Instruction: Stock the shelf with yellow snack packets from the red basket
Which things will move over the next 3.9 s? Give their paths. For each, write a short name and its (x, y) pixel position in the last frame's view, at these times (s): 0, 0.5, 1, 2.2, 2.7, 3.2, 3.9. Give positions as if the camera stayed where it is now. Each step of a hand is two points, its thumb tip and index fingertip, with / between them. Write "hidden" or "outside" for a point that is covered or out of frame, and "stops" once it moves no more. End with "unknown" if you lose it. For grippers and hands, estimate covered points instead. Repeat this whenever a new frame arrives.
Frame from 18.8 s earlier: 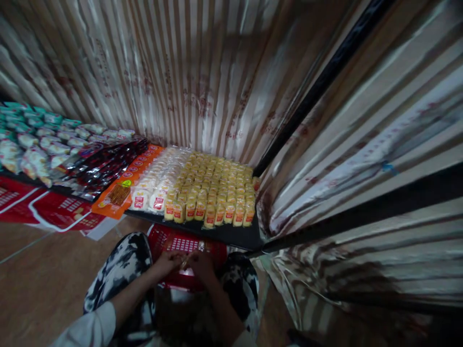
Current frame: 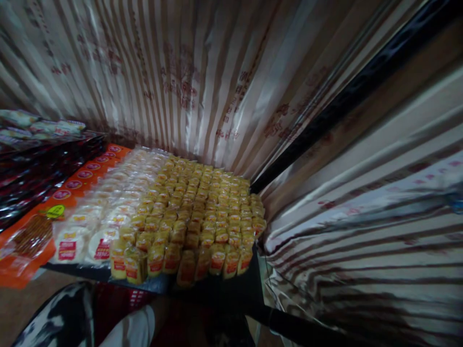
yellow snack packet: hidden hidden hidden (228, 269) (259, 235) (263, 230) (260, 239)

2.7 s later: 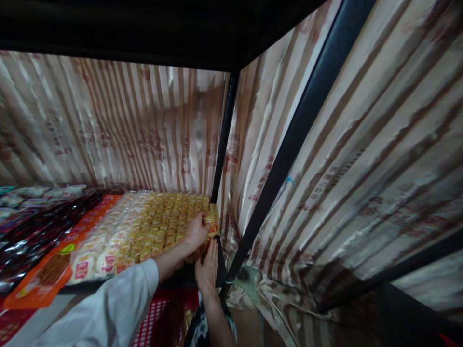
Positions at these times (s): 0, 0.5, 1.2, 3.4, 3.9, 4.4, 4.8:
yellow snack packet: (211, 224) (217, 223) (218, 231) stops
left hand: (208, 225)/(207, 216) (217, 223)/(219, 213) (217, 228)/(220, 225) unknown

